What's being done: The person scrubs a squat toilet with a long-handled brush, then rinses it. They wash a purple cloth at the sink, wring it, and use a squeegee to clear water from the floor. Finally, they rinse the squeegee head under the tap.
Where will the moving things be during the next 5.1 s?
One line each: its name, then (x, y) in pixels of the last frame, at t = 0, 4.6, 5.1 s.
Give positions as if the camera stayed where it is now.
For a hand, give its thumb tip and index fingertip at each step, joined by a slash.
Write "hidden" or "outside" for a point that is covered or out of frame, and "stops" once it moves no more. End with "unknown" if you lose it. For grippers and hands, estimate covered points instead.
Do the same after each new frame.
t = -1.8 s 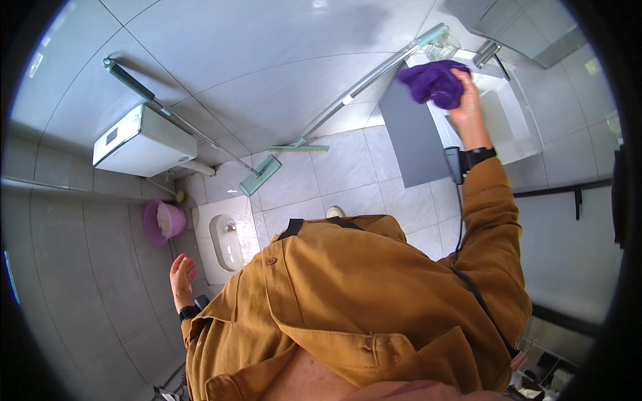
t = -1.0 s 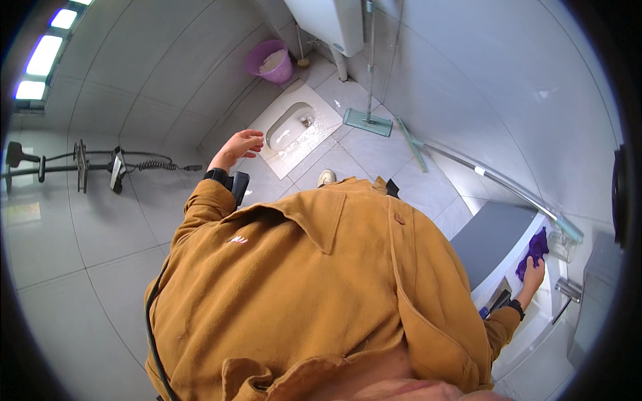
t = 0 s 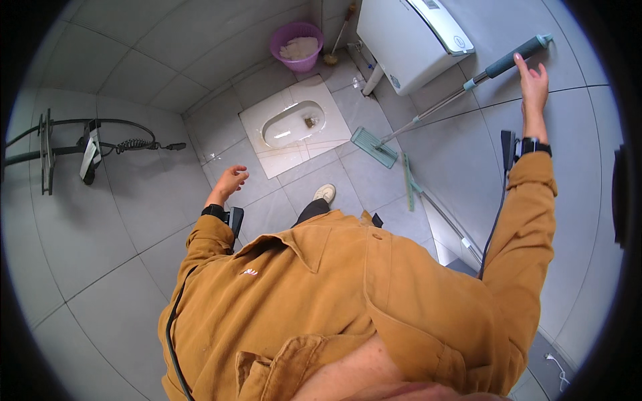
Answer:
left hand: (248, 173)/(247, 169) (431, 382)/(434, 379) (448, 400)/(442, 397)

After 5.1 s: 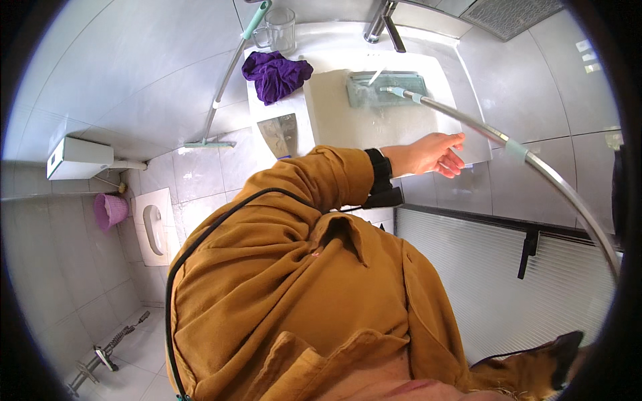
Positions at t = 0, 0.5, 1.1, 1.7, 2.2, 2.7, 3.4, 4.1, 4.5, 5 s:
teal flat mop: hidden (490, 214) (480, 223) (474, 181) (236, 243) (221, 248) (189, 238) (179, 244) (165, 245) (145, 255)
left hand: (462, 138)/(459, 150) (464, 169)/(464, 173) (481, 215)/(476, 212) (482, 250)/(473, 232) (206, 231)/(209, 233) (241, 223)/(242, 225) (206, 221)/(210, 222) (194, 223)/(199, 224) (178, 224)/(184, 227) (157, 235)/(160, 236)

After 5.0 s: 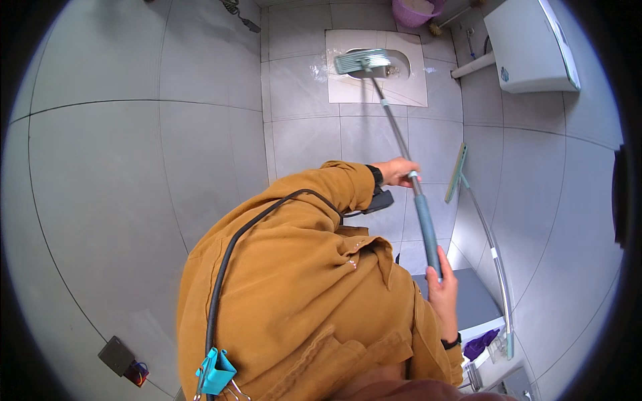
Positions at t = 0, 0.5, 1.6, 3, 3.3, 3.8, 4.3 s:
teal flat mop: (406, 158) (413, 116) (465, 43) (435, 34) (434, 45) (472, 62) (483, 79)
left hand: (420, 172)/(418, 177) (418, 109)/(419, 116) (454, 59)/(452, 61) (419, 51)/(417, 57) (415, 60)/(414, 67) (452, 76)/(451, 81) (466, 92)/(464, 94)
right hand: (430, 274)/(439, 253) (514, 219)/(519, 195) (580, 100)/(586, 106) (532, 83)/(542, 93) (525, 80)/(533, 89) (564, 119)/(570, 137) (550, 137)/(554, 148)

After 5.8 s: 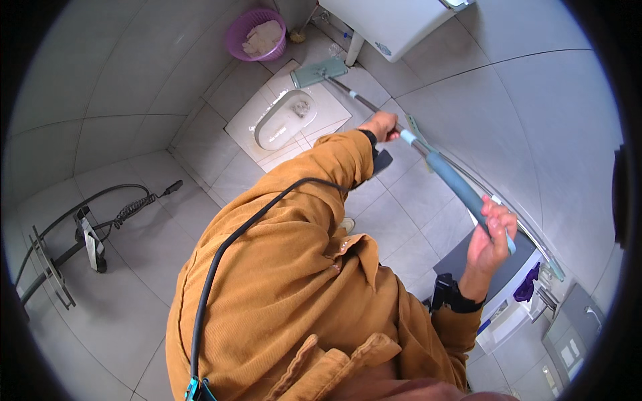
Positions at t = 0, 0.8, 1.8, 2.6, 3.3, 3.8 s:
teal flat mop: (405, 134) (413, 158) (424, 185) (403, 210) (356, 178) (441, 190)
left hand: (396, 119)/(397, 126) (416, 146)/(416, 135) (430, 177)/(429, 170) (409, 201)/(408, 194) (360, 166)/(358, 163) (445, 184)/(446, 181)
right hand: (493, 222)/(498, 225) (477, 278)/(485, 267) (466, 308)/(478, 305) (525, 363)/(517, 366) (490, 259)/(486, 273) (550, 301)/(544, 315)

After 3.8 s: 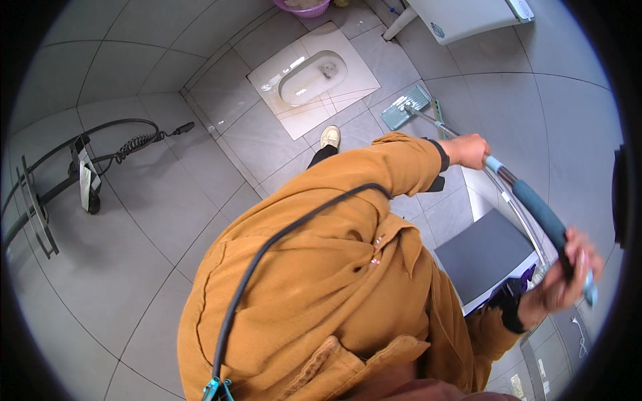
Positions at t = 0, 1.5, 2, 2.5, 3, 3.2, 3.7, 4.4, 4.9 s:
teal flat mop: (490, 161) (426, 184) (442, 193) (277, 134) (307, 78) (332, 109) (274, 107) (404, 128) (327, 103)
left hand: (480, 162)/(481, 160) (414, 175)/(413, 173) (436, 182)/(434, 178) (284, 125)/(280, 121) (323, 72)/(319, 70) (352, 96)/(349, 91) (272, 99)/(275, 97) (394, 118)/(393, 116) (325, 97)/(321, 96)
right hand: (583, 257)/(577, 270) (506, 266)/(505, 271) (536, 316)/(539, 315) (353, 116)/(360, 101) outside (516, 155)/(510, 148) (343, 105)/(351, 97) (550, 239)/(552, 243) (431, 127)/(439, 124)

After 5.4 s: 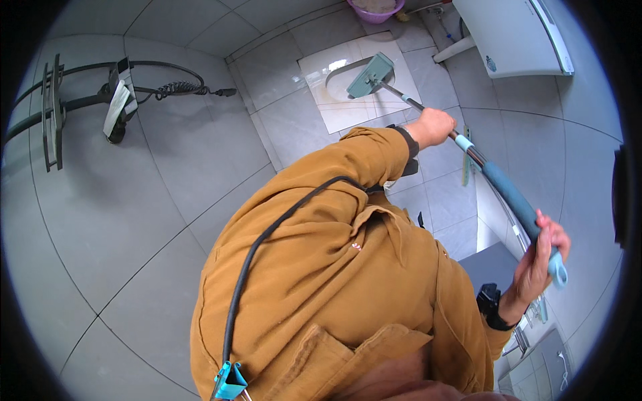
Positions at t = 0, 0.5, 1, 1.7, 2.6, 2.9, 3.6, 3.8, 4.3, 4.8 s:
teal flat mop: (460, 140) (410, 136) (461, 140) (432, 174) (422, 158) (440, 110) (459, 145) (456, 158) (433, 166) (468, 181)
left hand: (446, 134)/(444, 131) (390, 125)/(387, 123) (444, 123)/(444, 122) (418, 162)/(417, 162) (413, 151)/(416, 147) (429, 118)/(430, 109) (464, 152)/(459, 140) (458, 171)/(453, 158) (437, 181)/(432, 169) (461, 192)/(470, 186)
right hand: (544, 233)/(549, 238) (507, 215)/(518, 217) (531, 246)/(537, 248) (483, 262)/(487, 264) (473, 289)/(489, 279) (472, 334)/(480, 339) (506, 345)/(507, 345) (510, 344)/(514, 343) (513, 344)/(517, 346) (522, 342)/(527, 337)

